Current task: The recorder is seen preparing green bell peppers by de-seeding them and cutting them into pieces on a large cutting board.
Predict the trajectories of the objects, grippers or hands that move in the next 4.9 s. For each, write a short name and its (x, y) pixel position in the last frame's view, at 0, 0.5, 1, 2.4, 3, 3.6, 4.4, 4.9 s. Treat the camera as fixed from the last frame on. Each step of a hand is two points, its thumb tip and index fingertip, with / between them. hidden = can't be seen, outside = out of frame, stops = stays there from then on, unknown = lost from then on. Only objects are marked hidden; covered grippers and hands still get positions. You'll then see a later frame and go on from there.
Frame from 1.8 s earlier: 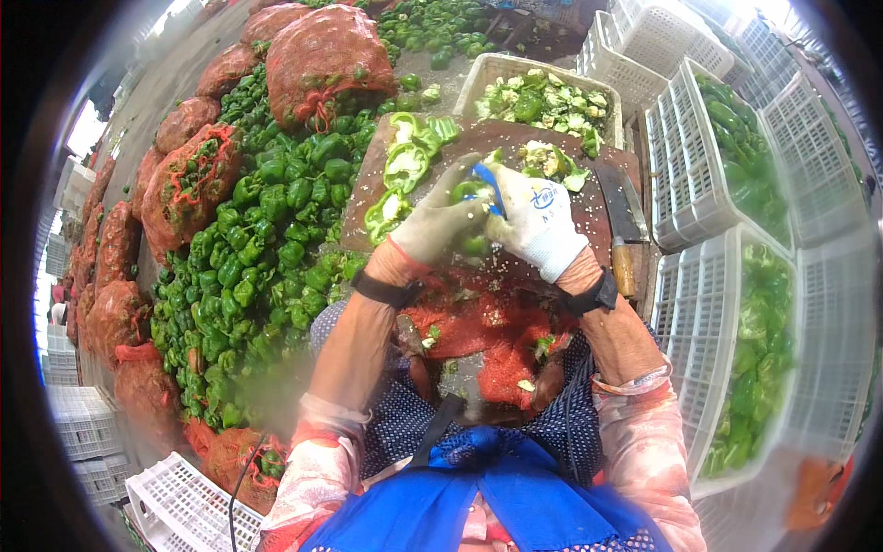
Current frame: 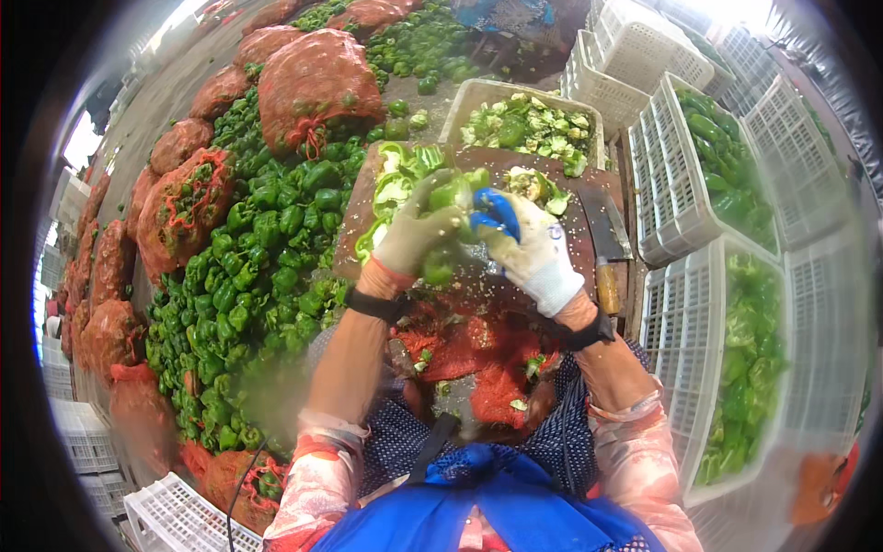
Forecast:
split green bell pepper: (453, 207) (457, 214) (466, 215) (430, 210) (454, 230) (451, 266) hidden hidden
split green bell pepper: (371, 241) (371, 241) (371, 241) (371, 241) (371, 241) (382, 241) (392, 240) (448, 218)
left hand: (457, 206)/(455, 171) (455, 239)/(462, 177) (462, 240)/(467, 181) (415, 216)/(427, 192) (449, 197)/(446, 164) (402, 168)/(431, 151) (380, 223)/(369, 207) (436, 212)/(429, 194)
right hand: (491, 221)/(492, 189) (483, 226)/(471, 197) (478, 218)/(467, 208) (524, 207)/(534, 168) (496, 182)/(492, 161) (479, 239)/(479, 212) (659, 303)/(658, 267) (480, 233)/(489, 199)

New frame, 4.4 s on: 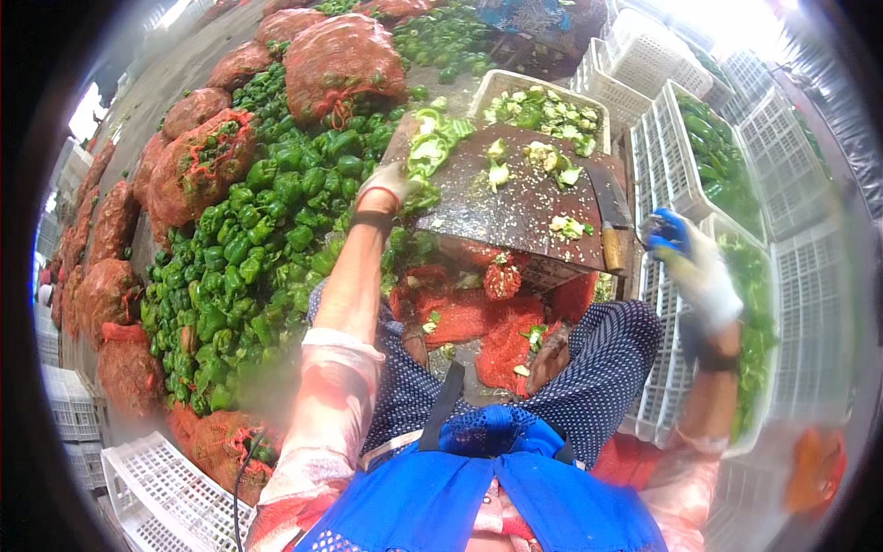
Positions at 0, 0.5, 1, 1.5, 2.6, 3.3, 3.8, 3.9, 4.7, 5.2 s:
split green bell pepper: (418, 196) (478, 171) (500, 195) (493, 154) hidden hidden hidden hidden hidden hidden
split green bell pepper: (426, 155) (426, 155) (426, 155) (426, 155) (426, 155) (474, 155) (514, 162) (511, 160) (506, 160) (501, 153)
left hand: (408, 179)/(398, 167) (467, 168)/(459, 155) (503, 184)/(516, 181) (485, 149)/(486, 136) (398, 128)/(401, 122) (463, 159)/(454, 153) (505, 175)/(499, 144) (506, 175)/(498, 145) (492, 175)/(494, 149) (492, 163)/(491, 134)
right hand: (661, 243)/(658, 217) (509, 182)/(516, 158) (517, 172)/(513, 140) (519, 167)/(526, 139) (745, 286)/(744, 268) (507, 172)/(507, 158) (519, 182)/(532, 150) (517, 181)/(531, 147) (503, 172)/(528, 139) (547, 143)/(531, 135)

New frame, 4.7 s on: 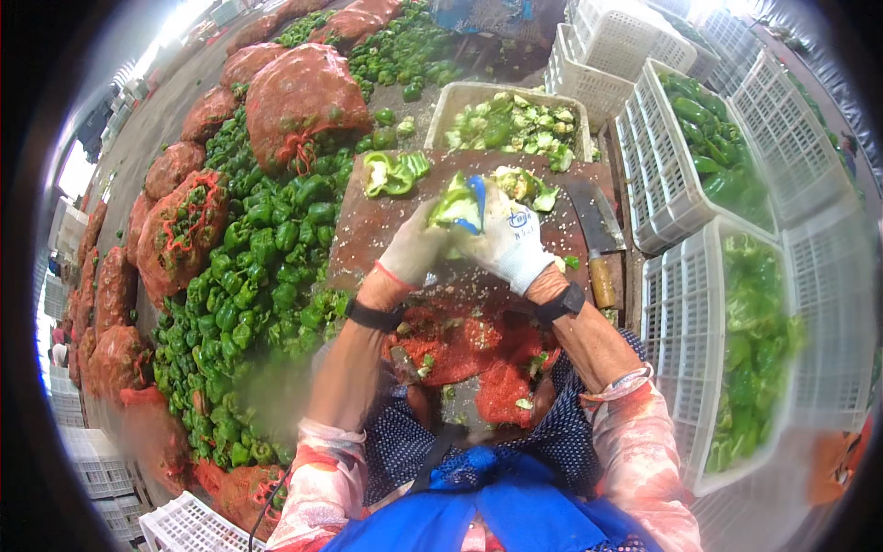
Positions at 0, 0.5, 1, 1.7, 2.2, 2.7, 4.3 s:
split green bell pepper: (455, 207) (445, 202) (429, 205) (436, 212) (432, 204) (463, 237) (652, 158)
left hand: (442, 230)/(443, 193) (436, 220)/(434, 180) (433, 212)/(428, 171) (434, 208)/(427, 176) (423, 194)/(433, 179) (459, 223)/(464, 207) (394, 206)/(399, 166)
right hand: (454, 224)/(479, 175) (493, 187)/(477, 176) (463, 233)/(464, 195) (469, 210)/(462, 184) (475, 200)/(488, 152) (466, 236)/(464, 185) (658, 173)/(664, 152)

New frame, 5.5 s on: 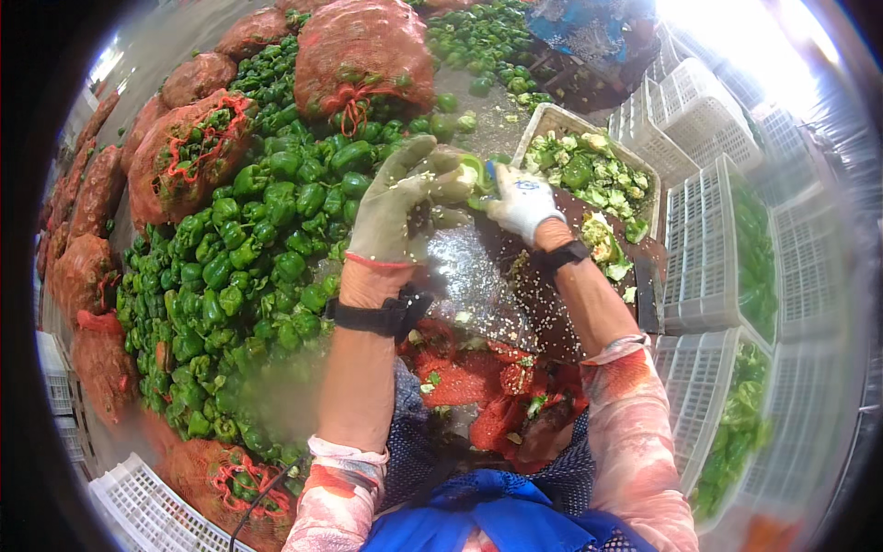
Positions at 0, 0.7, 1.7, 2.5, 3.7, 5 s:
split green bell pepper: (461, 179) (559, 252) (604, 301) (582, 305) (576, 260) (576, 290)
left hand: (431, 172)/(431, 141) (526, 196)/(565, 206) (615, 288)/(604, 256) (575, 287)/(569, 275) (549, 260)/(558, 236) (562, 293)/(570, 285)
right hand: (491, 196)/(500, 165) (608, 274)/(623, 230) (607, 311)/(597, 270) (610, 287)/(614, 252) (592, 274)/(591, 253) (624, 264)/(614, 236)

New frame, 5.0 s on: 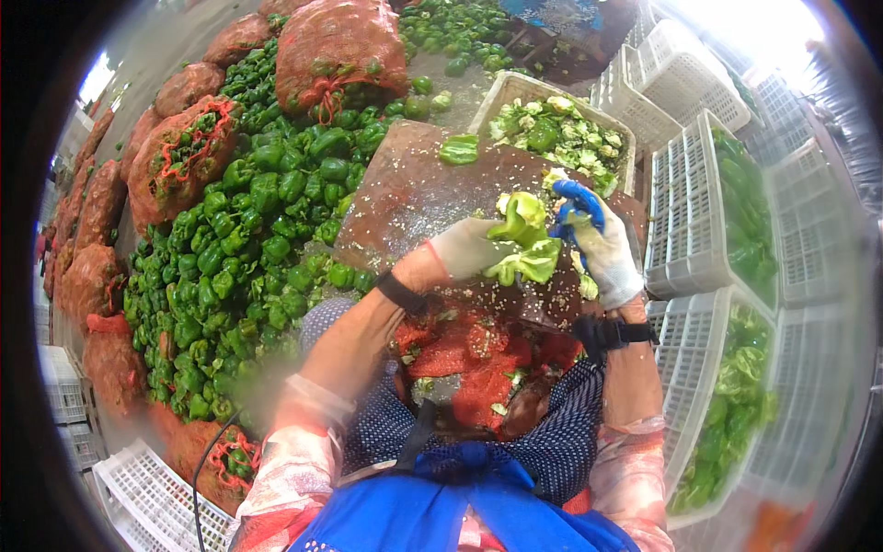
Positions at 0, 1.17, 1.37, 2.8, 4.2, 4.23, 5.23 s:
split green bell pepper: (524, 239) (508, 235) (505, 205) (599, 265) hidden hidden hidden
small green pepper piece: (459, 149) (459, 149) (459, 149) (459, 149) (525, 152) (534, 156) hidden
left hand: (514, 244)/(525, 238) (503, 241)/(516, 223) (489, 216)/(495, 201) (580, 310)/(601, 296) (514, 204)/(529, 202) (515, 203)/(531, 199) (423, 142)/(440, 139)
right hand: (570, 206)/(562, 181) (574, 246)/(544, 226) (566, 228)/(568, 193) (603, 300)/(615, 270) (552, 146)/(539, 143) (564, 153)/(551, 150) (615, 290)/(632, 268)

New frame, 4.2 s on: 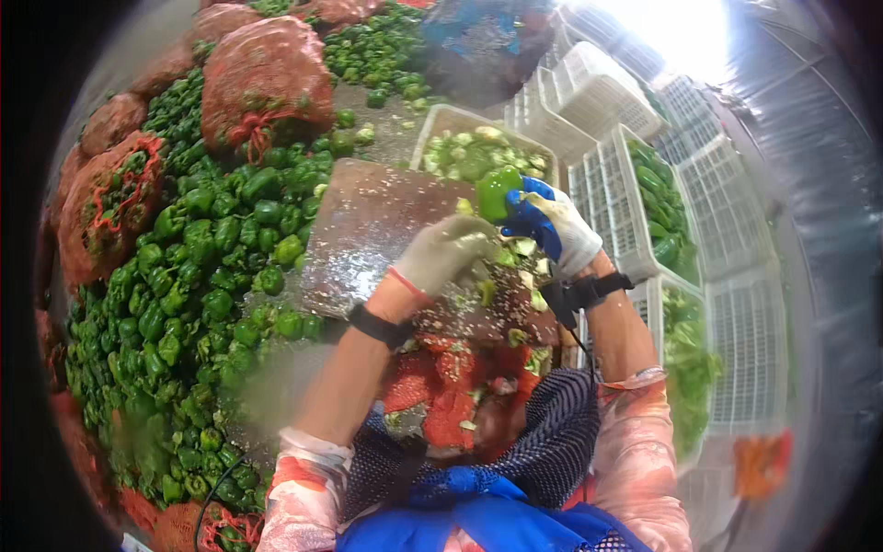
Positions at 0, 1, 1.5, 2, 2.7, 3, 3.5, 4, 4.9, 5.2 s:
cleaver with wooden handle: hidden (562, 264) (571, 286) (464, 305) (415, 298) (483, 221) (527, 309) (541, 159) (490, 218) (493, 220)
left hand: (486, 237)/(496, 232) (401, 185)/(414, 181) (362, 175)/(376, 169) (331, 164)/(347, 152) (362, 183)/(372, 176) (370, 181)/(378, 175) (396, 198)/(402, 194) (410, 202)/(415, 198) (187, 254)/(189, 244) (250, 371)/(246, 368)
right hand: (522, 188)/(506, 184) (560, 298)/(571, 276) (559, 297)/(562, 282) (520, 347)/(499, 309) (468, 307)/(446, 289) (509, 248)/(499, 237) (571, 319)/(549, 310) (544, 192)/(546, 180) (502, 256)/(510, 230) (500, 252)/(512, 227)

